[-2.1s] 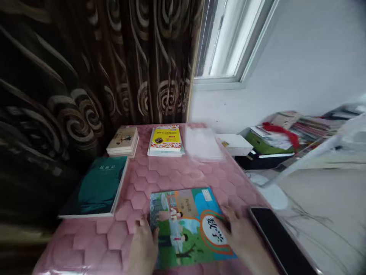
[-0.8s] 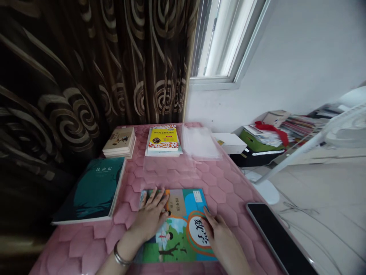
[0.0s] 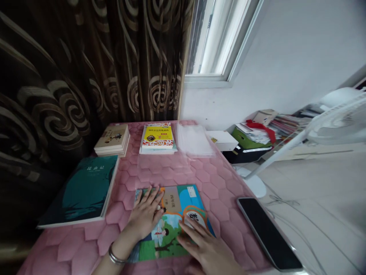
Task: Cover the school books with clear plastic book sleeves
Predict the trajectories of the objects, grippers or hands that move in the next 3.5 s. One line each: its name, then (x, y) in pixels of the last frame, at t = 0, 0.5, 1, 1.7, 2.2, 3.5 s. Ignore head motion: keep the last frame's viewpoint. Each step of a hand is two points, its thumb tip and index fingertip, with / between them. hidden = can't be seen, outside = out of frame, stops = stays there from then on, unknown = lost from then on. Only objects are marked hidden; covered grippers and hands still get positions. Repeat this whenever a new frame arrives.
colorful math textbook: (170, 220) (171, 219) (171, 218) (168, 216) (169, 214) (168, 210)
clear plastic book sleeve: (164, 169) (164, 169) (164, 169) (164, 169) hidden (150, 154)
left hand: (161, 210)/(163, 192) (163, 246)/(169, 218) (150, 250)/(162, 237) (141, 176)/(138, 172) unknown
right hand: (192, 264)/(179, 237) (189, 258)/(174, 239) (186, 244)/(176, 243) (146, 195)/(144, 182) (146, 193)/(146, 182) (152, 181)/(151, 172)

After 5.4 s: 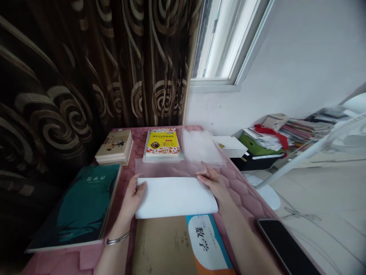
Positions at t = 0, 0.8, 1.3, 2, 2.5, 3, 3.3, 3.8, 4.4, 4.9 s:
left hand: (147, 183)/(143, 176) (144, 181)/(141, 179) (143, 182)/(142, 179) (143, 182)/(142, 179) (144, 182)/(143, 180) (144, 181)/(142, 180) (143, 183)/(142, 181) (144, 184)/(142, 181) (144, 181)/(141, 179) (142, 180)/(136, 179)
right hand: (198, 175)/(199, 164) (199, 177)/(201, 182) (199, 175)/(202, 179) (202, 175)/(205, 173) (203, 176)/(204, 172) (200, 177)/(201, 183) (199, 177)/(200, 182) (200, 174)/(200, 178) (197, 177)/(200, 184) (201, 178)/(201, 184)

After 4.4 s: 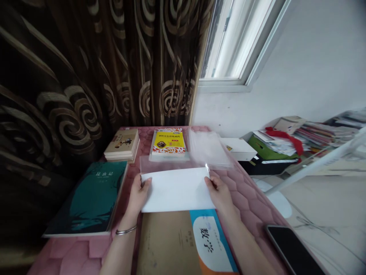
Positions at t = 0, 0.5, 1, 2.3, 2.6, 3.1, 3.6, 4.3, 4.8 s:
clear plastic book sleeve: (173, 163) (175, 162) (179, 161) (179, 159) (180, 161) (178, 159) (177, 164) (181, 166) (179, 167)
left hand: (150, 179)/(148, 177) (148, 178)/(143, 176) (147, 180)/(145, 184) (146, 178)/(143, 186) (145, 179)/(144, 184) (145, 178)/(143, 183) (143, 181)/(140, 180) (144, 190)/(142, 194) (145, 190)/(144, 192)
right hand: (203, 178)/(206, 185) (207, 179)/(207, 185) (210, 180)/(208, 185) (213, 181)/(211, 185) (213, 184)/(212, 192) (211, 180)/(209, 187) (212, 182)/(210, 189) (214, 187)/(212, 193) (216, 191)/(214, 198)

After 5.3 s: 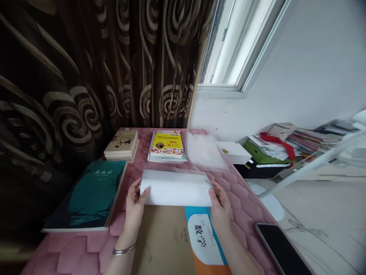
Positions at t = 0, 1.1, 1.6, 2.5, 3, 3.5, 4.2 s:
clear plastic book sleeve: (175, 171) (180, 167) (174, 168) (173, 171) (173, 171) (173, 171) (177, 161)
left hand: (148, 187)/(142, 180) (150, 193)/(143, 178) (150, 189)/(141, 182) (150, 195)/(141, 185) (150, 193)/(146, 188) (153, 184)/(147, 180) (149, 186)/(141, 172)
right hand: (211, 188)/(212, 182) (205, 204)/(209, 183) (198, 189)/(201, 174) (196, 196)/(197, 182) (193, 198)/(196, 179) (194, 185)/(197, 177) (204, 190)/(214, 174)

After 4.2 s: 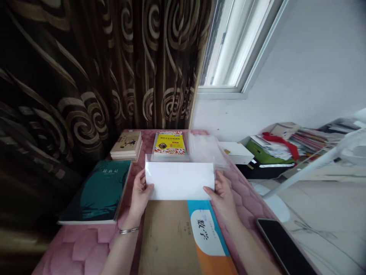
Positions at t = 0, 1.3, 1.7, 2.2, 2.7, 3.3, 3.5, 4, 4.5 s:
clear plastic book sleeve: (179, 160) (180, 166) (178, 174) (174, 172) (173, 171) (174, 170) (181, 168) (178, 168) (176, 169)
left hand: (154, 183)/(145, 170) (154, 190)/(144, 174) (145, 172)/(138, 162) (199, 166)/(199, 172) (199, 167)/(201, 171) (198, 166)/(198, 173) (184, 166)/(176, 172) (144, 184)/(146, 177) (149, 191)/(151, 177)
right hand: (205, 186)/(215, 172) (213, 192)/(217, 194) (214, 194)/(220, 199) (213, 196)/(216, 199) (214, 190)/(210, 194) stops

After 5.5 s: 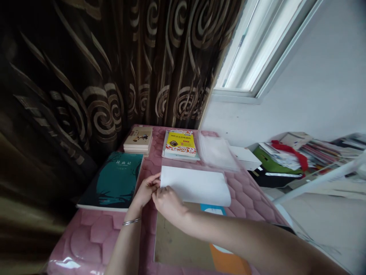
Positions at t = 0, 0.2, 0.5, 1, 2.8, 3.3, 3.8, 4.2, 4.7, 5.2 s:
colorful math textbook: (193, 215) (194, 216) (194, 217) (195, 215) (193, 210) (196, 210) (195, 214) (196, 210) stops
clear plastic book sleeve: (193, 167) (193, 167) (192, 170) (194, 168) (187, 161) (190, 162) (188, 166) (190, 162) (192, 160) (194, 160)
left hand: (162, 187)/(164, 173) (162, 187)/(164, 173) (162, 188)/(164, 175) (164, 191)/(168, 180) (165, 184)/(162, 179) (164, 186)/(159, 180) (206, 160)/(205, 166) (214, 160)/(216, 163) (218, 161)/(222, 163) (213, 167)/(216, 165)

